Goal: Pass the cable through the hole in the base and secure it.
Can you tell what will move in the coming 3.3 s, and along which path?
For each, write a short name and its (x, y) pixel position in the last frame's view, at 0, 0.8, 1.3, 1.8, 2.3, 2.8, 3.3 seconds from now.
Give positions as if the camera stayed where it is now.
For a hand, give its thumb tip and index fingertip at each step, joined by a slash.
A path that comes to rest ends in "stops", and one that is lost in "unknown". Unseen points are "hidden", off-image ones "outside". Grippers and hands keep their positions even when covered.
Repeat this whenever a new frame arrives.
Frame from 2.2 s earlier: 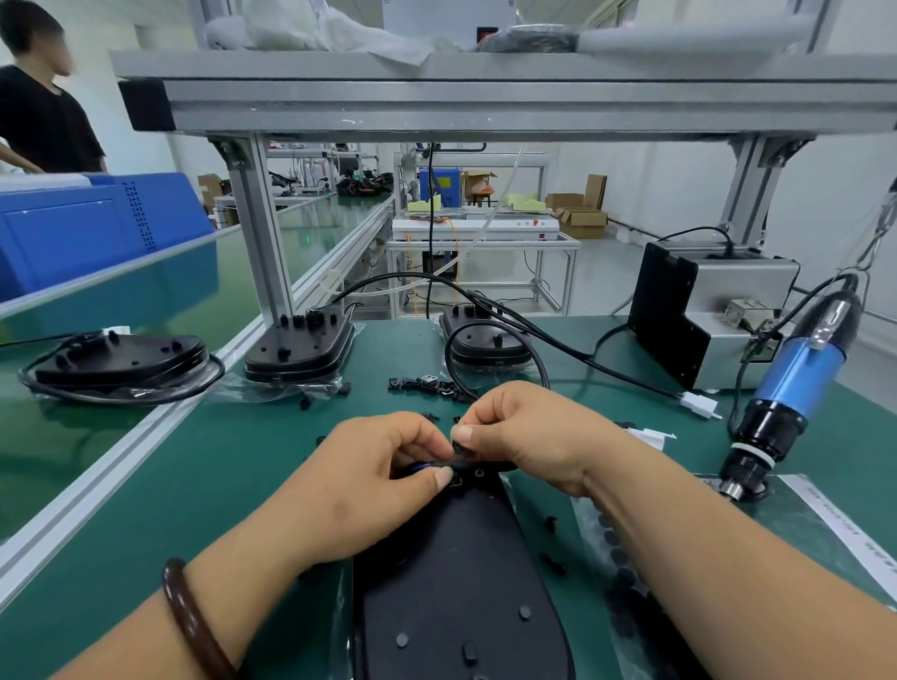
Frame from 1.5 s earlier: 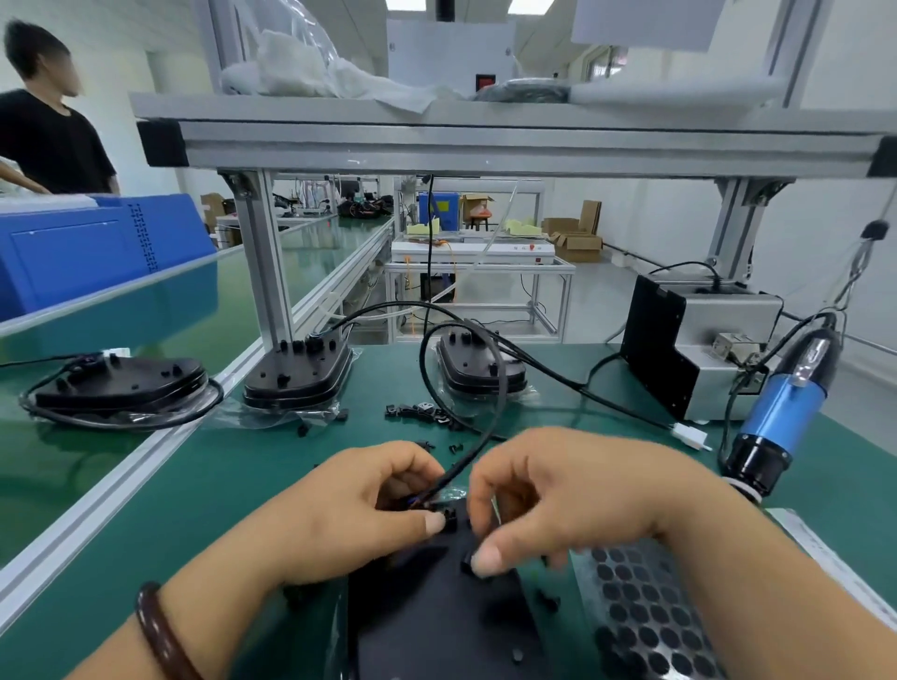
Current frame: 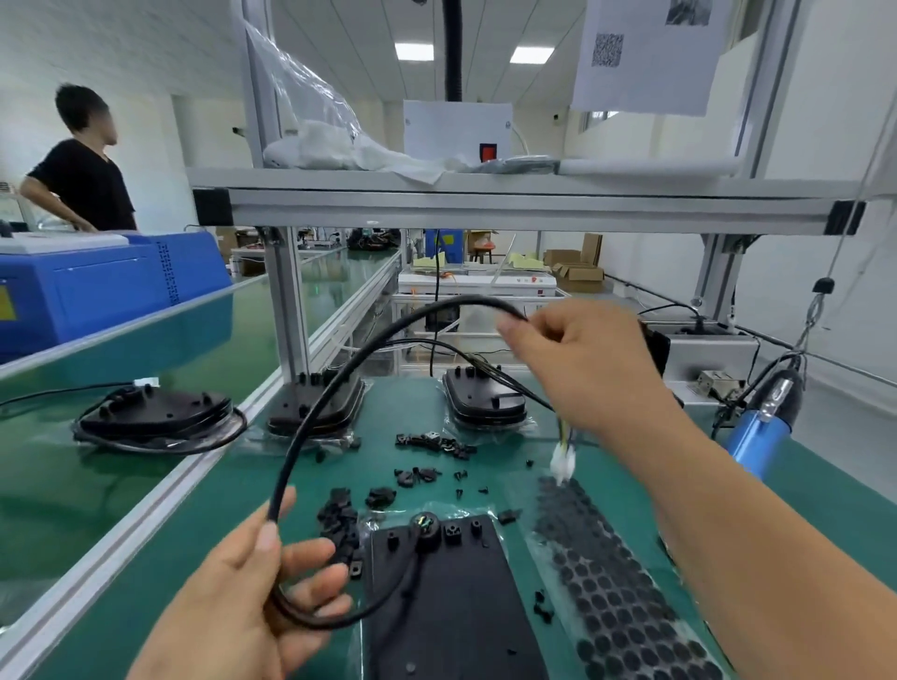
black plastic base with cable: (443, 606) (436, 540) (542, 379) (589, 328) (584, 328) (553, 361) (521, 395)
black plastic base with cable: (484, 397) (484, 397) (488, 402) (490, 407) (450, 390) hidden hidden
left hand: (275, 518)/(303, 495) (447, 600)/(380, 490) (457, 343)/(449, 343) (485, 378)/(469, 383) (458, 382)/(457, 385) unknown
right hand: (493, 310)/(527, 366) (483, 538)/(493, 583) (560, 364)/(547, 356) (606, 321)/(595, 327) (599, 323)/(591, 330) unknown

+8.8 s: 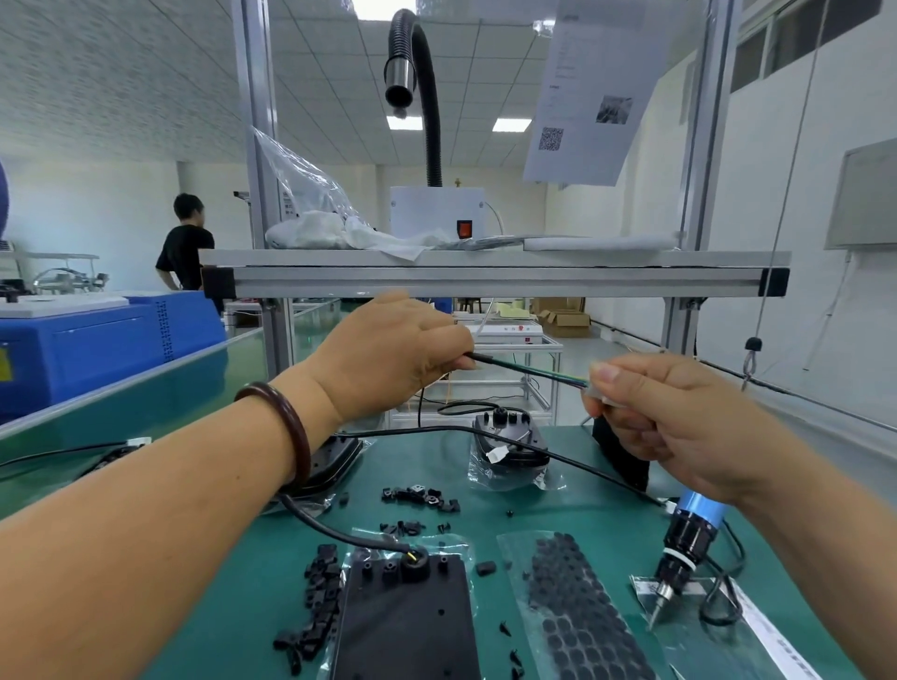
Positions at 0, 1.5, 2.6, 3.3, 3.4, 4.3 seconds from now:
black plastic base with cable: (406, 620) (419, 638) (418, 648) stops
small black cable clip: (485, 568) hidden (396, 519) (392, 519) (392, 526) (393, 529)
left hand: (473, 346)/(445, 353) (395, 560)/(416, 543) (395, 540)/(401, 548) (385, 529)/(384, 556) (380, 527)/(392, 543) (385, 539)/(408, 538)
right hand: (600, 373)/(592, 419) (477, 557)/(470, 556) (403, 519)/(388, 513) (390, 508)/(397, 522) (389, 512)/(398, 527) (388, 519)/(397, 536)

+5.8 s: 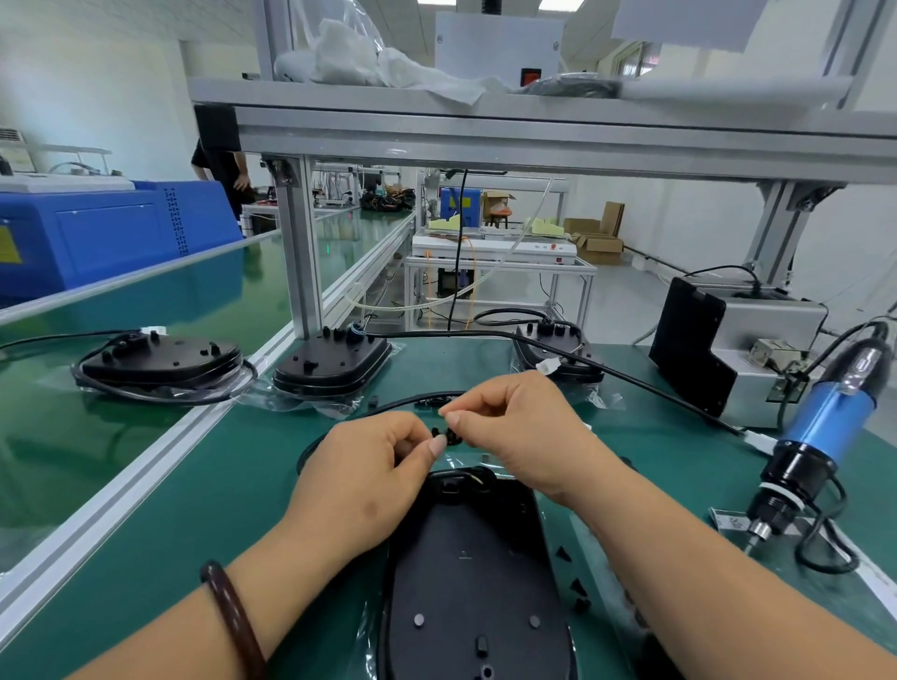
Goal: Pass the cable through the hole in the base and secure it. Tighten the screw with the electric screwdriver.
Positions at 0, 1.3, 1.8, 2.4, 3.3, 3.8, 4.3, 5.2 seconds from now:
black plastic base with cable: (472, 575) (515, 597) (501, 593) (497, 586) (493, 562) (491, 560) (489, 569) (493, 579)
small black cable clip: (447, 436) (454, 476) (458, 477) (456, 491) (456, 489) (455, 490) (456, 487) (459, 478)
clear sheet of black round stickers: (617, 589) (617, 589) (617, 589) (617, 589) (648, 513) (632, 538) stops
left hand: (444, 438)/(433, 451) (439, 466)/(453, 433) (449, 480)/(464, 458) (454, 509)/(466, 482) (456, 511)/(469, 480) (454, 509)/(466, 476) (463, 512)/(465, 467) (462, 486)/(456, 449)
right hand: (445, 418)/(440, 422) (457, 480)/(444, 471) (452, 471)/(455, 471) (551, 394)/(557, 404) (656, 601)/(607, 531) (533, 462)/(529, 460) (505, 429)/(510, 437) (452, 484)/(456, 473)

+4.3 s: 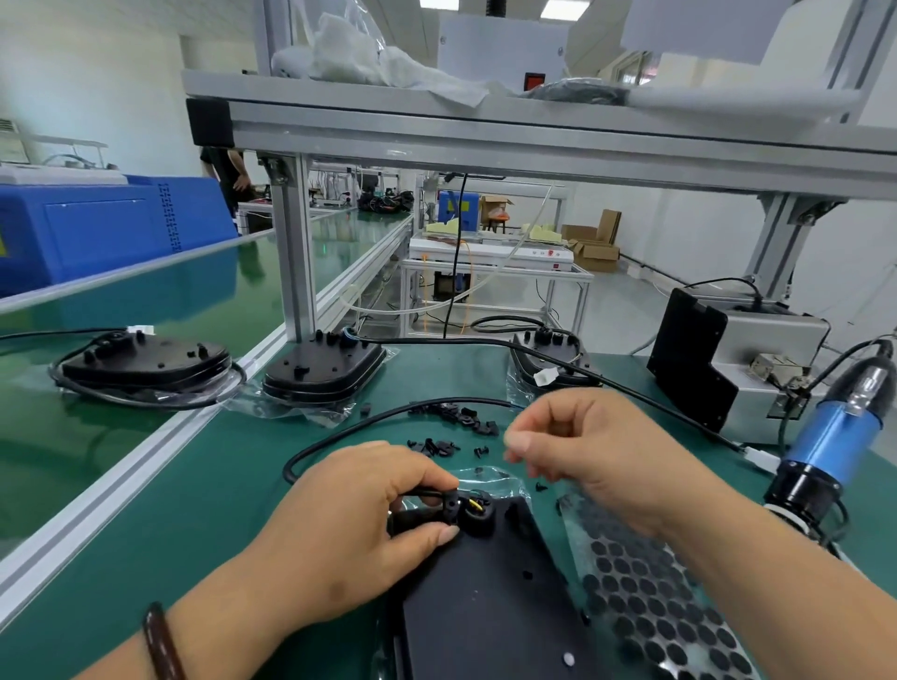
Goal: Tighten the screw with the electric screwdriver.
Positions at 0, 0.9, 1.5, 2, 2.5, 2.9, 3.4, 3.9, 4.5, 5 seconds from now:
black plastic base with cable: (484, 596) (488, 607) (495, 624) (497, 628) (495, 632) (499, 633) (499, 639) (501, 638) (491, 629) (491, 623)
left hand: (457, 534)/(459, 484) (456, 506)/(451, 466) (454, 510)/(452, 478) (440, 493)/(451, 487) (425, 495)/(447, 488) (424, 501)/(444, 490) (449, 534)/(456, 491) (442, 531)/(459, 482) (446, 466)/(442, 502) (442, 466)/(413, 503)
right hand: (502, 444)/(508, 453) (446, 502)/(450, 491) (446, 497)/(445, 476) (444, 491)/(447, 496) (453, 506)/(453, 513) (451, 505)/(459, 514) (461, 517)/(463, 528) (485, 530)/(452, 523) (451, 504)/(451, 495) (447, 491)/(458, 502)

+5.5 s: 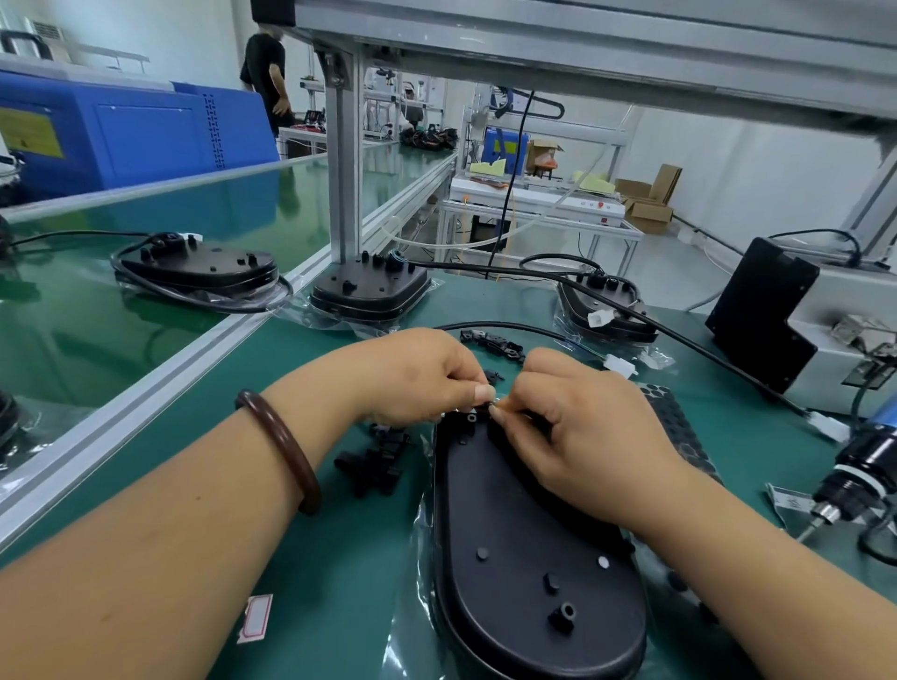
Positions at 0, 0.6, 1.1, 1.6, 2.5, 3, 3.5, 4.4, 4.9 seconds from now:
black plastic base with cable: (537, 537) (536, 537) (537, 538) (535, 536) (534, 527) (532, 527) (523, 526) (537, 526) (530, 518)
left hand: (494, 389)/(463, 415) (481, 401)/(498, 405) (492, 399)/(512, 396) (506, 433)/(515, 413) (478, 421)/(511, 410) (476, 408)/(520, 394) (495, 427)/(512, 394) (512, 423)/(529, 400) (510, 428)/(515, 409)
right hand: (497, 410)/(520, 421) (511, 420)/(523, 435) (509, 418)/(514, 424) (515, 421)/(500, 425) (503, 421)/(499, 408) (516, 406)/(511, 408) (517, 404)/(511, 412) (541, 433)/(525, 438) (644, 262)/(614, 283)

